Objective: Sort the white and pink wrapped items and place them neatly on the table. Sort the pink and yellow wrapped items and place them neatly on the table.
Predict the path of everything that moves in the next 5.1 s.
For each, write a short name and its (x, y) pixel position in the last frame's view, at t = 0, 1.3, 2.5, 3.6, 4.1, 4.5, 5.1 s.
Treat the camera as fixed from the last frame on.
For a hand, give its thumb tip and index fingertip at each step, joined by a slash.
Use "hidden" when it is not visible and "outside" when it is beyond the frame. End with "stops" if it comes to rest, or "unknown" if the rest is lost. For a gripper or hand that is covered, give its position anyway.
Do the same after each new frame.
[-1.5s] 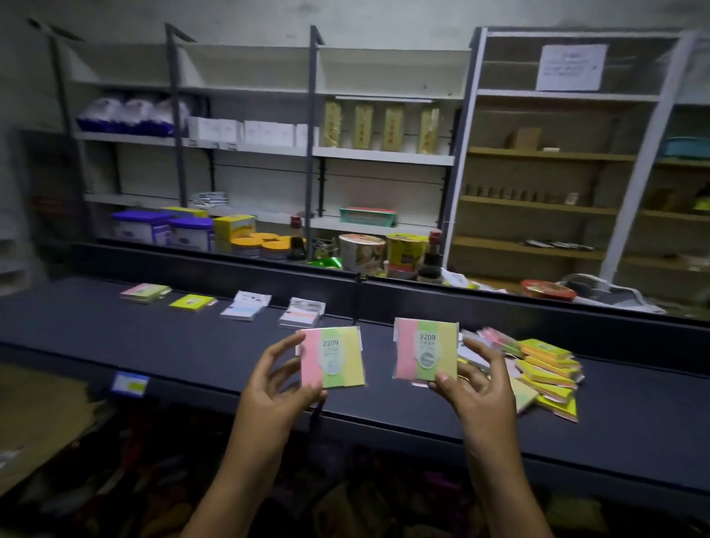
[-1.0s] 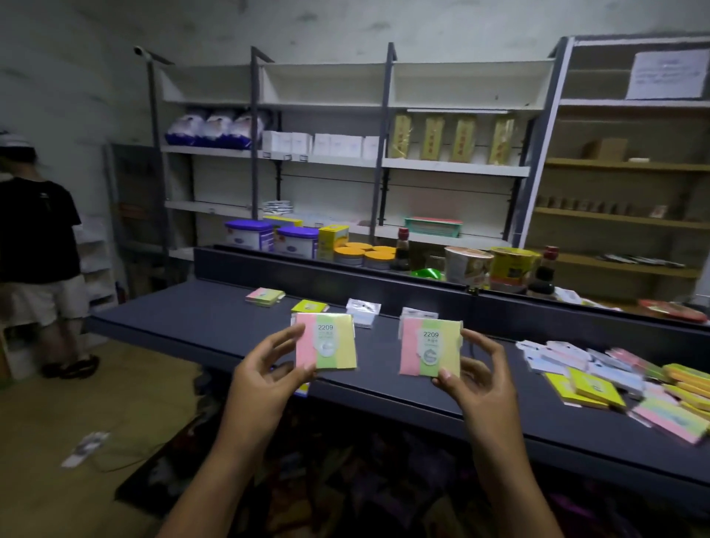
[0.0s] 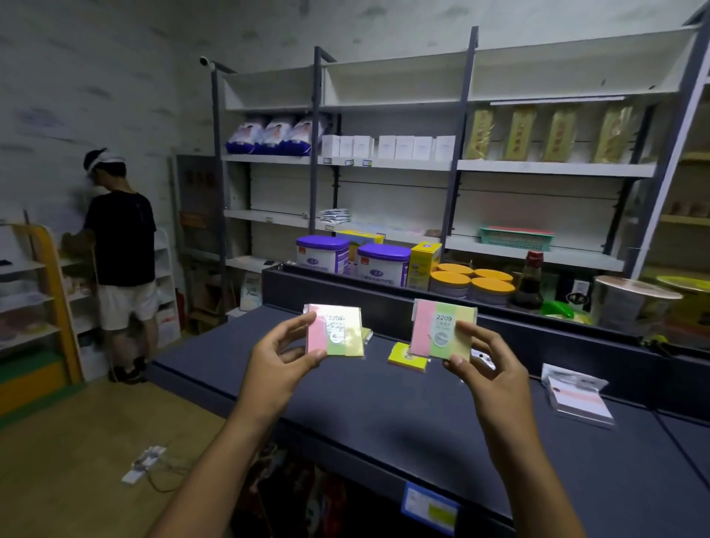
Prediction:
pink, green and yellow sticky note pack: (443, 331) (373, 295) (346, 325) (352, 327) stops
left hand: (323, 355)/(315, 318) (337, 333)/(342, 323) (321, 307)/(322, 306) (685, 513)/(668, 482) outside outside outside
right hand: (451, 357)/(456, 326) (377, 305)/(383, 286) (351, 330)/(356, 320) outside outside outside outside

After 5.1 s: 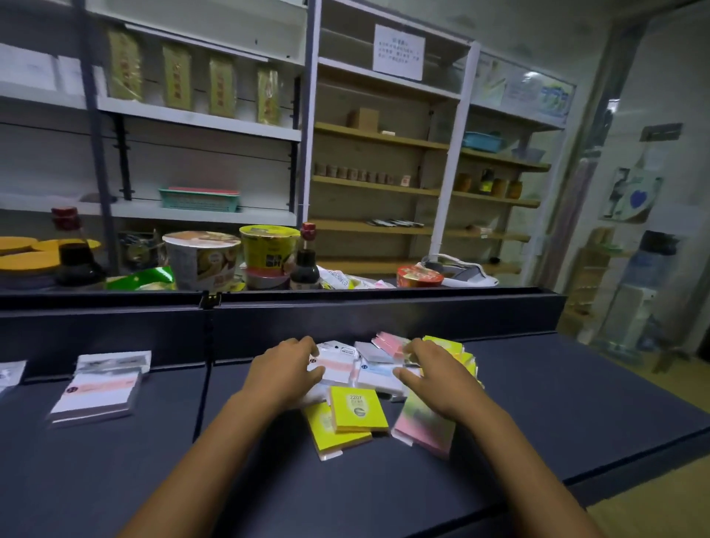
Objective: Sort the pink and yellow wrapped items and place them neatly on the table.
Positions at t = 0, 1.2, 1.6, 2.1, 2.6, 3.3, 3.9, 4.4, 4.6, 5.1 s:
white note pack with pink stripe: (332, 365) (336, 322) (331, 317) (324, 316) (308, 328) outside outside (105, 373) (109, 375) (101, 376)
pink, green and yellow sticky note pack: (392, 344) (394, 346) (393, 345) (400, 331) (405, 330) (209, 397) (156, 339) (177, 295) (172, 300) (168, 316)
left hand: (324, 362)/(317, 349) (331, 335)/(326, 318) (328, 329)/(320, 313) (324, 328)/(312, 313) (306, 346)/(283, 323) outside outside (83, 389)/(82, 363) (87, 384)/(88, 365) (67, 384)/(69, 363)
right hand: (395, 367)/(404, 354) (399, 334)/(409, 331) (393, 336)/(409, 333) (399, 330)/(407, 305) (420, 334)/(423, 305) (211, 427)/(222, 398) (152, 356)/(166, 340) (176, 303)/(190, 293) (172, 308)/(186, 295) (167, 327)/(180, 314)

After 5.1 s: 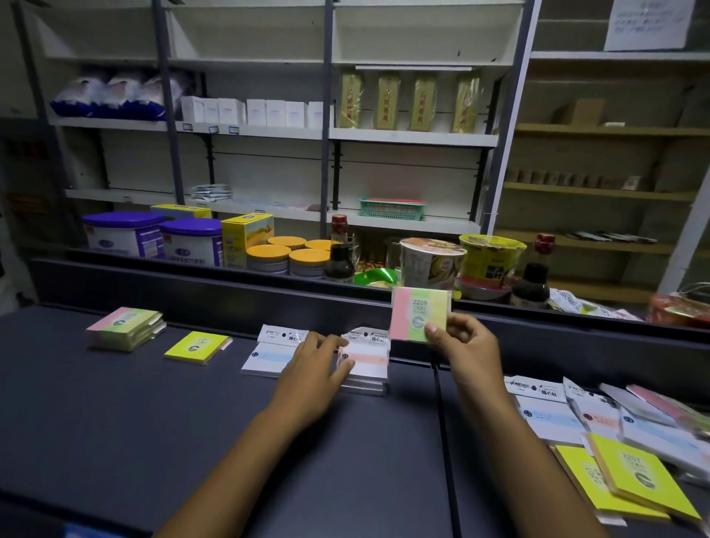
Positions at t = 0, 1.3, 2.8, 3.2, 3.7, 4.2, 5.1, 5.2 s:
pink, green and yellow sticky note pack: (419, 315) (131, 298) (122, 315) stops
left hand: (352, 357)/(349, 341) (36, 318)/(37, 303) (132, 327)/(139, 312) (269, 402)/(272, 374) outside/(522, 484) (665, 473)/(642, 440) (697, 398)/(667, 382) (689, 399)/(651, 382)
right hand: (426, 326)/(436, 316) (117, 302)/(127, 289) (208, 338)/(234, 317) (374, 430)/(415, 407) outside outside outside outside

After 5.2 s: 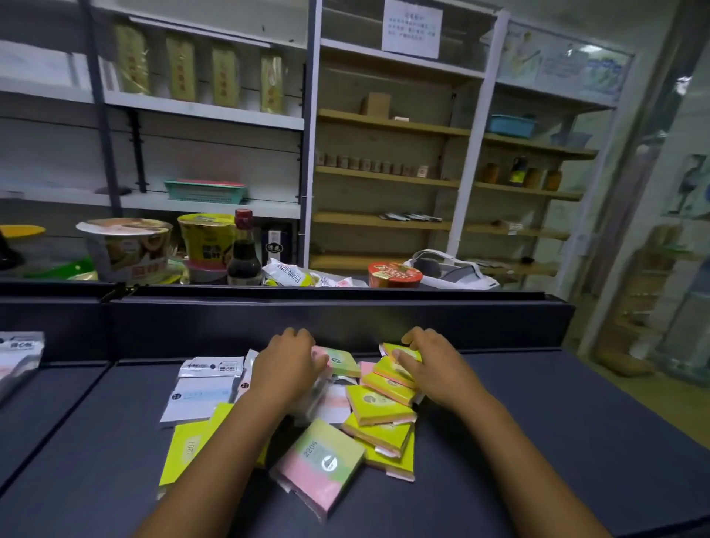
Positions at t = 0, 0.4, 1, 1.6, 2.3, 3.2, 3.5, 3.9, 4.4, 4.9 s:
pink, green and yellow sticky note pack: (337, 361) (336, 360) (338, 360) (339, 317) (342, 313) (100, 406) outside hidden hidden hidden
yellow sticky note pack: (398, 352) (398, 352) (398, 352) (405, 355) (407, 342) (338, 383) (161, 488) outside outside outside
left hand: (326, 351)/(310, 341) (334, 363)/(309, 339) (340, 376)/(316, 347) (338, 343)/(316, 299) (342, 341)/(315, 295) (102, 464)/(51, 410) outside unknown
right hand: (395, 351)/(403, 341) (397, 326)/(403, 323) (398, 322)/(401, 318) (413, 334)/(417, 331) (402, 353)/(416, 335) (345, 419)/(366, 377) outside/(188, 492) outside outside outside

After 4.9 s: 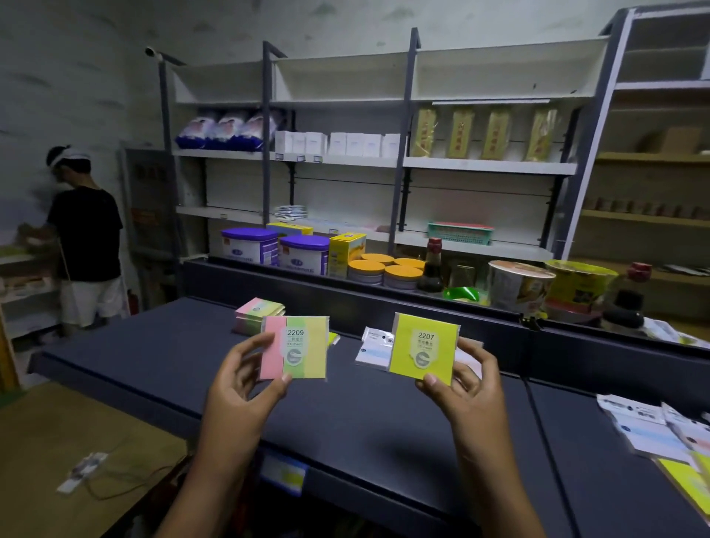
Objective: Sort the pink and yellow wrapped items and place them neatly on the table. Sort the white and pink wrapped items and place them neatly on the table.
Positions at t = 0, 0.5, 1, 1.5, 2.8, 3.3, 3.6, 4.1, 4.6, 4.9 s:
pink, green and yellow sticky note pack: (294, 347) (267, 320) (254, 313) (255, 301) (275, 308) (277, 313) (264, 308) (264, 308) hidden hidden
yellow sticky note pack: (424, 348) (360, 322) (340, 309) (317, 317) (323, 336) stops
left hand: (288, 377)/(276, 337) (243, 336)/(234, 299) (230, 324)/(222, 289) (226, 309)/(222, 281) (249, 305)/(252, 288) (249, 304)/(253, 292) (278, 300)/(283, 288) (420, 396)/(418, 385) (625, 494)/(603, 471) (670, 477)/(649, 461)
right hand: (425, 379)/(451, 342) (350, 342)/(374, 314) (329, 326)/(357, 295) (306, 324)/(314, 307) (297, 309)/(310, 294) (303, 317)/(315, 305) (335, 330)/(349, 319) (531, 444)/(560, 425) outside outside

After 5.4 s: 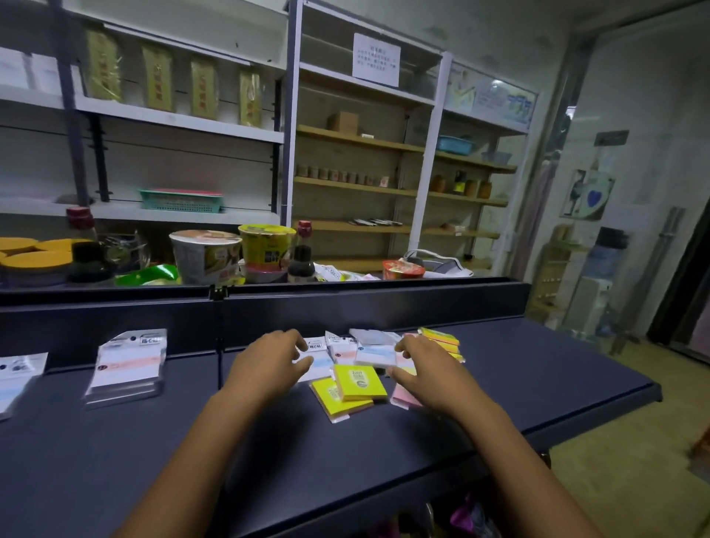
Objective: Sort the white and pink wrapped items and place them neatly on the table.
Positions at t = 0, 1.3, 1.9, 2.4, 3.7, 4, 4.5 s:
white note pack with blue stripe: (315, 361) (305, 354) (307, 342) (310, 316) (300, 324) (297, 326) (255, 344)
white note pack with blue stripe: (375, 337) (375, 337) (375, 337) (375, 333) (370, 333) (371, 315) (352, 321)
left hand: (310, 352)/(305, 343) (311, 375)/(290, 339) (319, 366)/(296, 325) (321, 341)/(295, 297) (310, 349)/(286, 304) (308, 353)/(281, 307) (271, 376)/(232, 322)
right hand: (388, 364)/(395, 346) (365, 318)/(366, 311) (374, 317)/(375, 311) (373, 331)/(389, 335) (362, 341)/(375, 320) (372, 339)/(369, 306) (356, 341)/(360, 303)

